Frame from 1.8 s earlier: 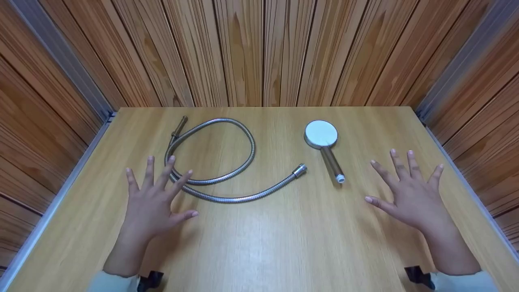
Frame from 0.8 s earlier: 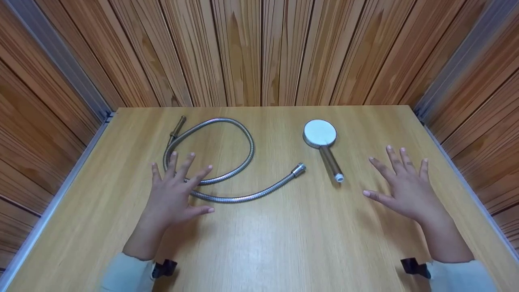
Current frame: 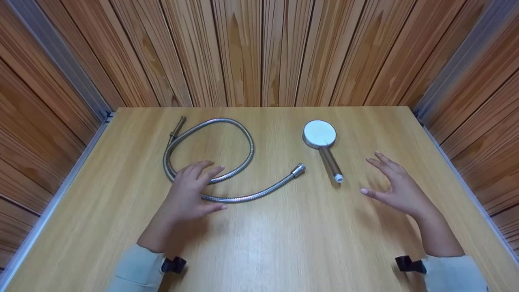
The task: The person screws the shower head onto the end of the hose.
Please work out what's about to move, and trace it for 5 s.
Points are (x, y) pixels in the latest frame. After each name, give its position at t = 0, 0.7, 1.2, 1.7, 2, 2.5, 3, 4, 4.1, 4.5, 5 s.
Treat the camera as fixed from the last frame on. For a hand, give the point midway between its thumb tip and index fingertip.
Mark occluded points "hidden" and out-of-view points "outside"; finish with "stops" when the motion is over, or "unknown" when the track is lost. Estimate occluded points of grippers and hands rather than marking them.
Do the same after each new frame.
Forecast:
chrome shower head: (324, 149) (324, 149) (324, 149) (324, 149) (324, 149) (324, 149) (324, 149) (345, 133) (349, 133) (356, 129) (356, 127)
flexible metal shower hose: (216, 180) (216, 180) (216, 180) (216, 180) (216, 180) (216, 180) (218, 180) (211, 183) (210, 185) (210, 189) (209, 190)
left hand: (229, 188) (247, 189) (261, 189) (274, 187) (279, 182) (291, 178) (300, 179) (294, 181) (296, 182) (299, 178) (300, 169)
right hand: (368, 176) (364, 169) (361, 164) (359, 163) (356, 162) (348, 157) (335, 161) (339, 154) (342, 152) (348, 147) (346, 141)

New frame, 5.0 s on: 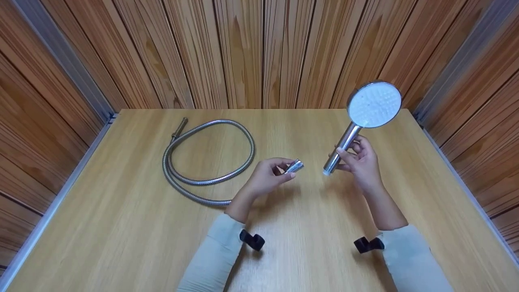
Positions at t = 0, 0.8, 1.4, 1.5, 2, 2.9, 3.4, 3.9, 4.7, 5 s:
left hand: (300, 170) (304, 170) (308, 168) stops
right hand: (346, 142) (349, 133) (351, 131) (350, 131) (345, 133) stops

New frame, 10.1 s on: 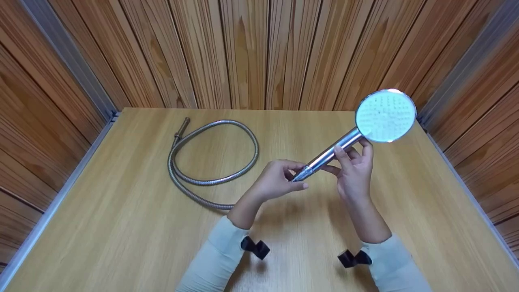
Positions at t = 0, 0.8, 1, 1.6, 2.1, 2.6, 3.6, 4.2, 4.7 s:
chrome shower head: (357, 134) (357, 135) (357, 135) (357, 135) (356, 136) (353, 141) (357, 136) (364, 138) (368, 140)
left hand: (313, 178) (312, 177) (311, 174) (311, 175) (310, 177) (309, 183) (312, 179) (301, 181) (287, 185)
right hand: (350, 140) (350, 142) (350, 141) (350, 143) (348, 143) (347, 146) (347, 147) (353, 147) (359, 149)

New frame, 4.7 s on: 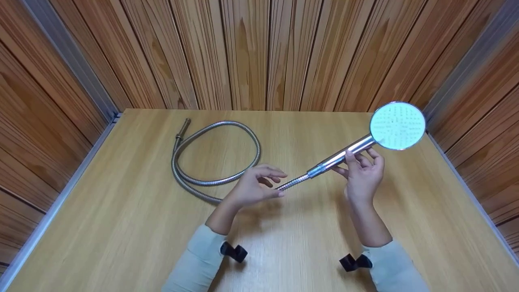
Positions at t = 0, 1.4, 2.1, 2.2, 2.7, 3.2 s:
chrome shower head: (370, 140) (365, 147) (356, 161) stops
left hand: (289, 185) (276, 194) (275, 198) (275, 198) (276, 194) (268, 194)
right hand: (361, 149) (362, 154) (357, 165) (356, 166) (354, 165) (349, 166)

